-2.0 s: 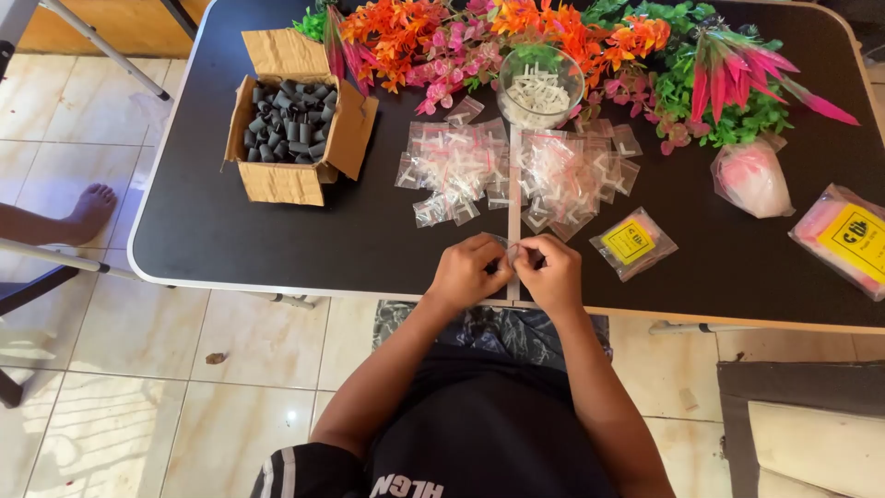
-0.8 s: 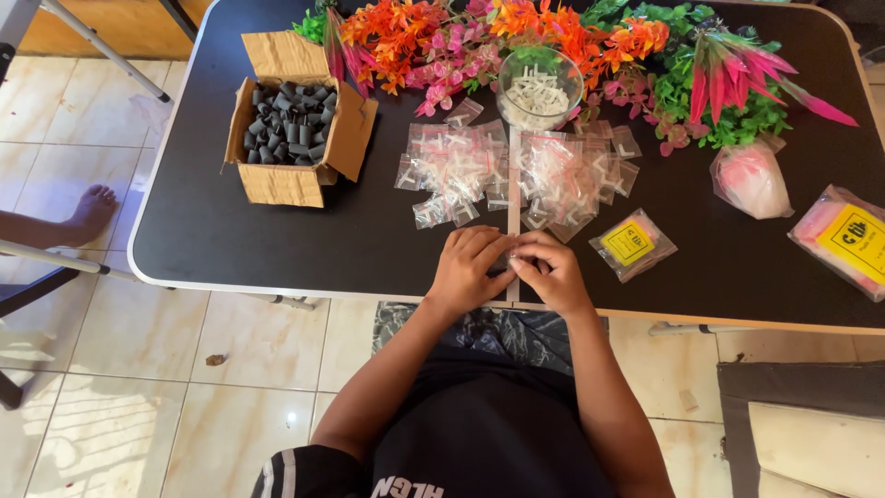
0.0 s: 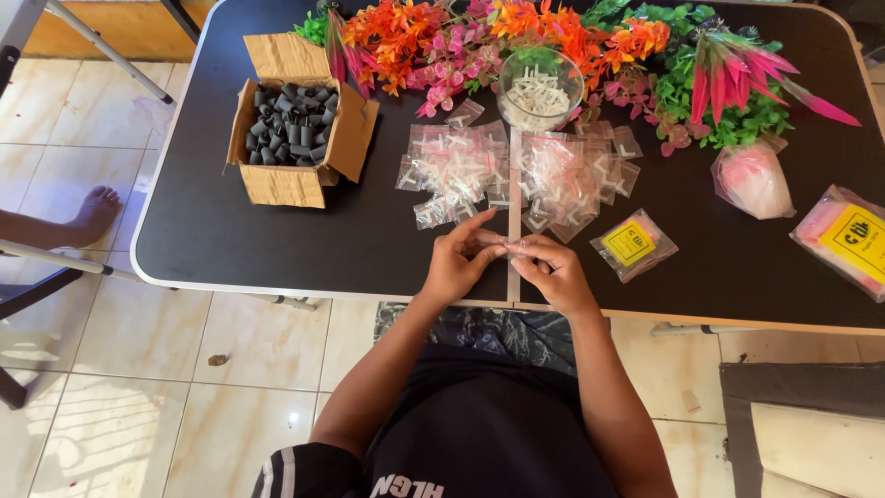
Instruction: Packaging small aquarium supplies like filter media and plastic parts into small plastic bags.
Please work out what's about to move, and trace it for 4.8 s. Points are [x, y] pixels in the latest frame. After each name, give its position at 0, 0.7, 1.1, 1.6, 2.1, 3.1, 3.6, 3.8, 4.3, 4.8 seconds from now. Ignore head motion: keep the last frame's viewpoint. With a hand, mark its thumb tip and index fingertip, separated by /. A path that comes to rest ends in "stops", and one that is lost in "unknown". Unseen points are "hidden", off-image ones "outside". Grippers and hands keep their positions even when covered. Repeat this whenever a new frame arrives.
small clear zip bag: [503, 248] [501, 252] [502, 253] [510, 254] [507, 212] [497, 198] [498, 198] [499, 198] [504, 202] [501, 207]
white plastic T-connector: hidden hidden hidden hidden hidden hidden [553, 82] [557, 76] [519, 194] [512, 206]
left hand: [502, 251]/[492, 209] [517, 272]/[509, 231] [510, 258]/[511, 236] [526, 261]/[523, 241] [524, 225]/[515, 195] [514, 211]/[501, 184] [513, 209]/[503, 182] [515, 210]/[505, 182] [518, 213]/[507, 185] [516, 215]/[503, 192]
right hand: [511, 264]/[509, 248] [494, 279]/[495, 249] [495, 280]/[496, 245] [507, 275]/[506, 249] [565, 170]/[568, 158] [546, 94]/[551, 94] [549, 88]/[540, 90] [557, 88]/[554, 70] [522, 192]/[525, 181] [520, 198]/[522, 194]

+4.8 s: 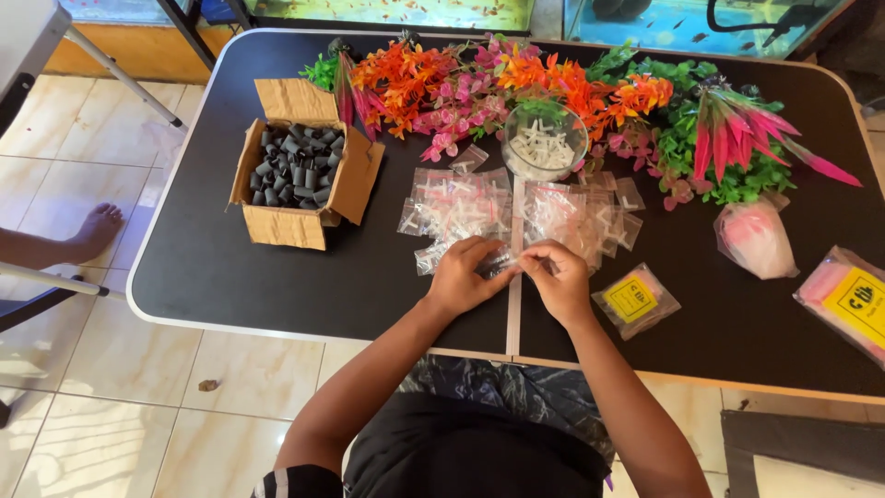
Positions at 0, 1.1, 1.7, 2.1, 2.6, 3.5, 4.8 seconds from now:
small clear zip bag: [501, 261] [495, 254] [503, 266] [504, 267] [504, 267] [457, 232] hidden
small pack of zip bags with yellow label: [635, 300] [635, 300] [635, 300] [635, 300] [635, 300] [635, 300] [624, 274]
left hand: [515, 271]/[504, 246] [503, 267]/[503, 240] [512, 270]/[511, 259] [506, 259]/[506, 266] [504, 255]/[505, 264] [467, 226]/[463, 221] [465, 225]/[461, 226]
right hand: [520, 253]/[522, 250] [515, 261]/[518, 252] [516, 259]/[513, 260] [517, 261]/[514, 267] [515, 261]/[513, 268] [532, 264]/[533, 263] [637, 290]/[626, 284]

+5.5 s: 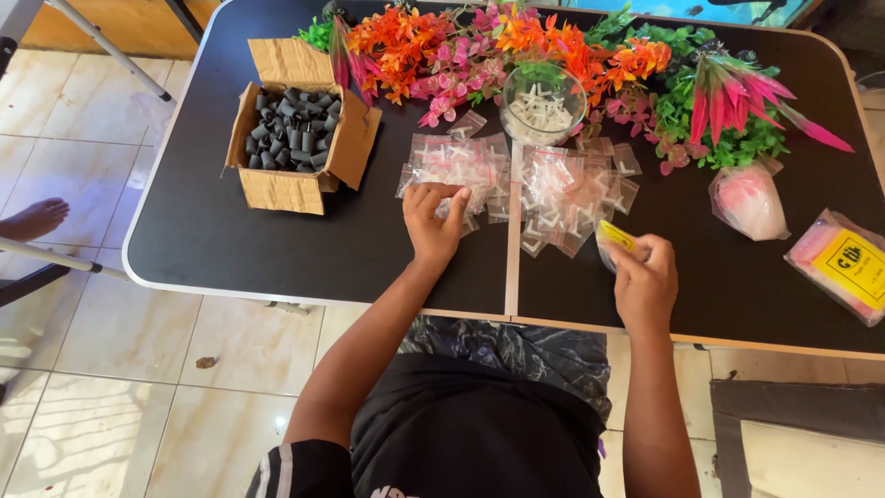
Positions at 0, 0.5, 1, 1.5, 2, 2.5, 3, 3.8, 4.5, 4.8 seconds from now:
small clear zip bag: hidden hidden hidden [606, 272] [516, 250] [517, 255] [502, 256] [505, 247] stops
left hand: [468, 187]/[463, 193] [470, 191]/[463, 194] [469, 194]/[465, 201] [506, 238]/[499, 226] [522, 253]/[518, 244] [508, 246]/[509, 242] [507, 259]/[503, 252] [510, 258]/[506, 262] stops
right hand: [617, 254]/[608, 245] [609, 256]/[611, 246] [609, 252]/[636, 269] [609, 269]/[609, 278] [530, 247]/[529, 245] [536, 243]/[529, 246] [502, 256]/[505, 250] [514, 249]/[515, 254] [511, 255]/[511, 235] [515, 253]/[511, 236]

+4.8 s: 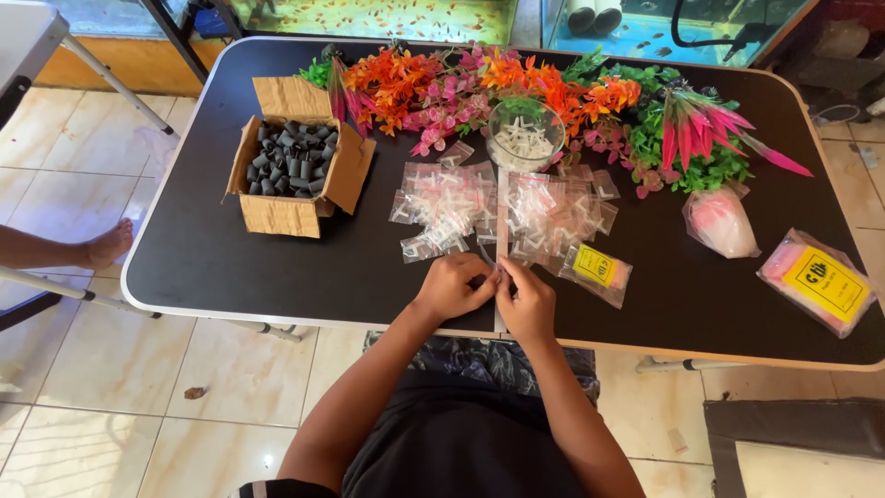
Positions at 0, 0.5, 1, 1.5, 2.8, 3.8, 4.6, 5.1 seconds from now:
left hand: [500, 275]/[491, 279] [507, 287]/[506, 257] [502, 279]/[498, 253] [494, 278]/[497, 251] [494, 264]/[496, 257] [497, 275]/[494, 263] [491, 265]/[494, 257] [497, 275]/[501, 252]
right hand: [503, 273]/[498, 256] [507, 274]/[512, 271] [504, 273]/[494, 263] [495, 271]/[497, 263] [503, 263]/[503, 264] [497, 266]/[494, 270] [490, 273]/[485, 266] [494, 272]/[487, 267]

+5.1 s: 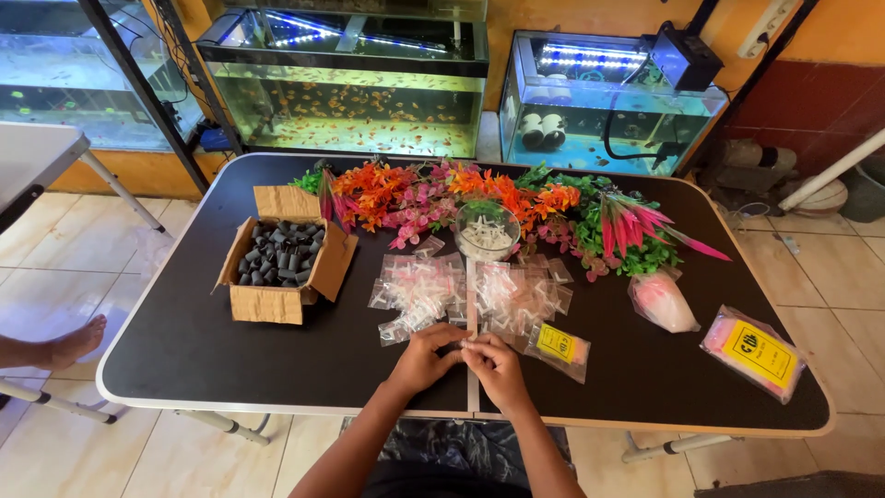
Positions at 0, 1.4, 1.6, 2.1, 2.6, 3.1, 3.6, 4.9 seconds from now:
white plastic T-connector: hidden hidden hidden hidden [486, 264] [476, 342] [473, 351] [463, 349]
right hand: [466, 352]/[460, 348] [504, 247]/[501, 239] [501, 236]/[501, 229] [498, 239]/[497, 242] [490, 276]/[488, 270] [490, 342]/[489, 339] [480, 346]/[485, 342] [470, 351]/[468, 348]

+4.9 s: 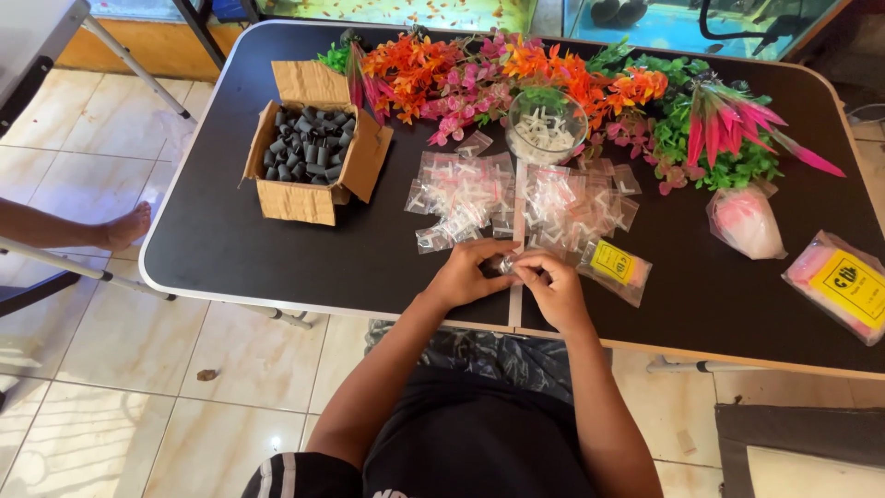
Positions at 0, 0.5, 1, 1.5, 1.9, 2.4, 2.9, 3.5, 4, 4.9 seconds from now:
small clear zip bag: [506, 263] [515, 262] [514, 263] [517, 262] [517, 264] [517, 264] [516, 265] [514, 267] [515, 268] [495, 228]
left hand: [516, 282]/[519, 246] [514, 282]/[518, 249] [513, 267]/[515, 257] [520, 272]/[521, 255] [517, 264]/[519, 260] [515, 262]/[518, 266] [513, 262]/[517, 268] [512, 266]/[519, 262] [514, 266]/[519, 266] [497, 254]/[496, 247]
right hand: [515, 266]/[513, 262] [529, 264]/[535, 250] [520, 265]/[522, 256] [526, 260]/[524, 257] [520, 264]/[520, 262] [521, 266]/[521, 262] [521, 269]/[520, 270] [520, 271]/[522, 269] [520, 269]/[522, 272] [496, 214]/[507, 191]

